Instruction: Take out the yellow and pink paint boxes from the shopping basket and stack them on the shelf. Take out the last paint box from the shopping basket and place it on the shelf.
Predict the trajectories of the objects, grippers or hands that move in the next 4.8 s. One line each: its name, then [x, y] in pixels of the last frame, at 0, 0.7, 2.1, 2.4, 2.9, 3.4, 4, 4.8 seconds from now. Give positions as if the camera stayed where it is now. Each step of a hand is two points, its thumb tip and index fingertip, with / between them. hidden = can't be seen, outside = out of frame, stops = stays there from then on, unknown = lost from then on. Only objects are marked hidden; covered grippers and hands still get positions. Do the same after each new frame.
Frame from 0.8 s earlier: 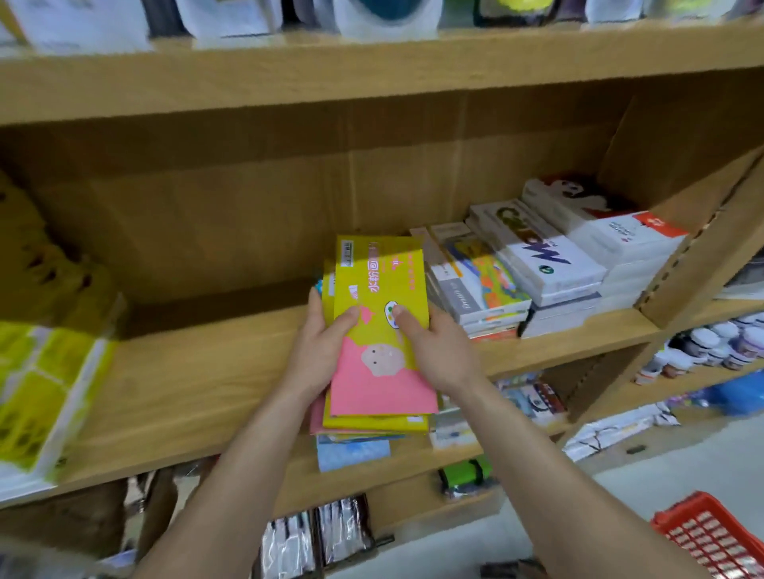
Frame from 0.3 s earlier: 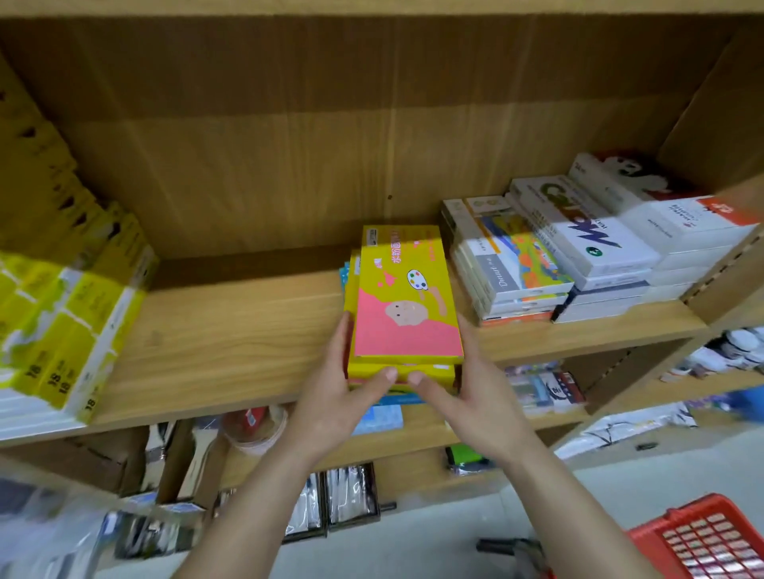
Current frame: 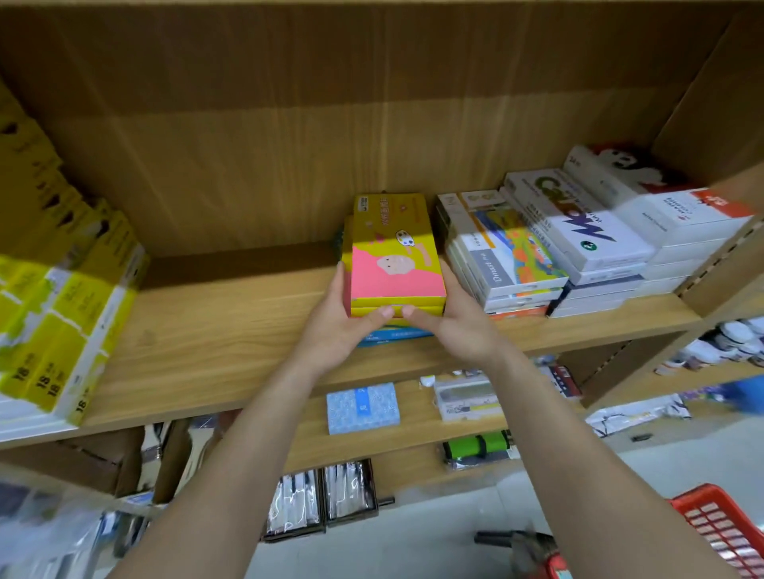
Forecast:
stack of yellow and pink paint boxes: [394, 260] [403, 261] [419, 258] [422, 260] [430, 274] stops
white paint box with orange and blue artwork: hidden hidden hidden hidden outside outside outside [718, 510]
left hand: [397, 313]/[372, 263] [391, 333]/[358, 266] [406, 323]/[385, 266] [416, 313]/[391, 269] [564, 490]/[554, 467] [620, 564]/[606, 522] [623, 563]/[610, 519] [663, 492]/[642, 475]
right hand: [401, 309]/[412, 265] [427, 328]/[440, 307] [458, 313]/[480, 295] [470, 322]/[483, 288] [656, 478]/[663, 461] outside outside outside

